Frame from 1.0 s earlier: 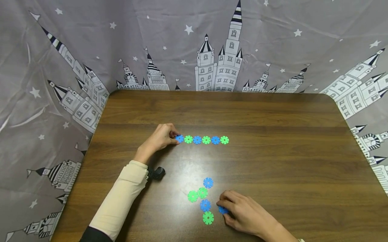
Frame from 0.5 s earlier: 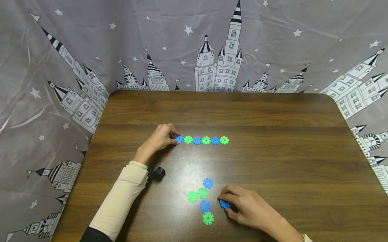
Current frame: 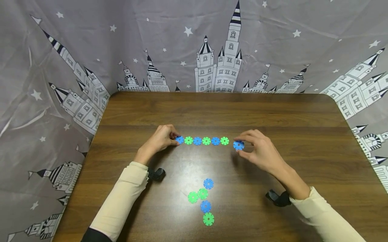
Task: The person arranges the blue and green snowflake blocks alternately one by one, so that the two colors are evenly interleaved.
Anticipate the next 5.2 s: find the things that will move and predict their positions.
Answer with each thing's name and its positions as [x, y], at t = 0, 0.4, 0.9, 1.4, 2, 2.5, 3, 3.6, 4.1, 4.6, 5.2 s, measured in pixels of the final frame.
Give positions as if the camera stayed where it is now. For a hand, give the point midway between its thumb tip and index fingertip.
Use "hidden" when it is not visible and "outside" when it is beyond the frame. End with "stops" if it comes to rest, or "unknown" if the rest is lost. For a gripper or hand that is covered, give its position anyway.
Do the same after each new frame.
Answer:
right hand: [228, 146] [225, 140] [224, 141] [224, 141] [224, 141] [222, 143] [206, 171] [195, 192] [195, 194] stops

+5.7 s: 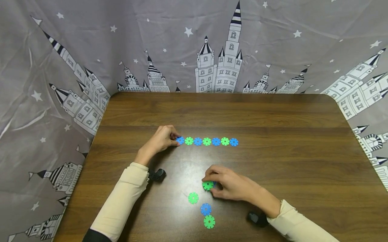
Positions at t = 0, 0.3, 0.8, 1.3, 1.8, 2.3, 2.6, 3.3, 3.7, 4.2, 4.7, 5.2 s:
green snowflake block: [207, 185] [225, 158] [245, 140] [244, 143] stops
blue snowflake block: [210, 184] [210, 184] [210, 184] [210, 184] [210, 184] [210, 184] [210, 184] [210, 184] [210, 184] [210, 184] [211, 185] [214, 175]
right hand: [200, 185] [217, 158] [238, 140] [236, 143] [235, 144] [234, 144] [234, 144] [222, 150] [202, 180] [201, 183] [202, 185] [206, 175]

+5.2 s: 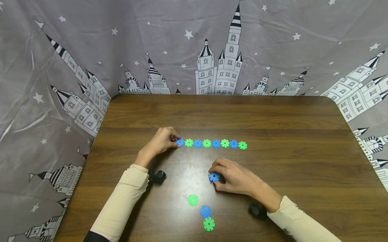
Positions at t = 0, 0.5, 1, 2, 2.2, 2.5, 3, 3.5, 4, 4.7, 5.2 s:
blue snowflake block: [214, 177] [230, 154] [242, 146] [253, 145] stops
right hand: [206, 176] [221, 155] [233, 146] [243, 145] [243, 145] [243, 145] [242, 145] [241, 144] [213, 163] [185, 196] [183, 202]

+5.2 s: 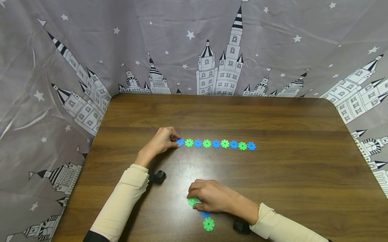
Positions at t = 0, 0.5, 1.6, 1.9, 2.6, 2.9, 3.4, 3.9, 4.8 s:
green snowflake block: [193, 201] [192, 202] [204, 180] [221, 162] [252, 147] [261, 145] stops
right hand: [183, 202] [183, 202] [195, 179] [212, 163] [243, 147] [251, 144] stops

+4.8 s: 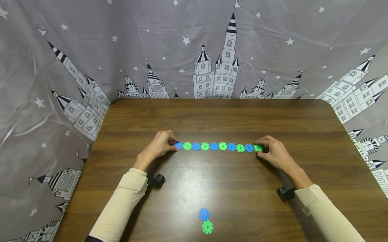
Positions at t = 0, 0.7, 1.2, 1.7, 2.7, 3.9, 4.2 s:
blue snowflake block: [204, 214] [204, 214] [204, 214] [204, 214] [203, 214] [252, 150] [268, 146]
right hand: [248, 147] [233, 155] [210, 184] [198, 205] [194, 214] [243, 152] [259, 146]

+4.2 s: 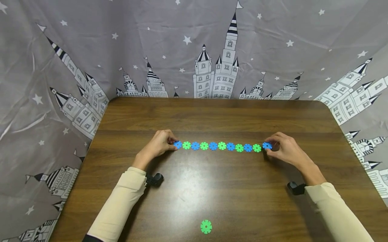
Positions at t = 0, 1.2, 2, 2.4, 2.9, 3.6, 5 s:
green snowflake block: [206, 227] [206, 227] [206, 227] [206, 227] [206, 228] [211, 214] [274, 150]
right hand: [258, 146] [257, 148] [214, 190] [199, 223] [197, 228] [202, 213] [265, 150]

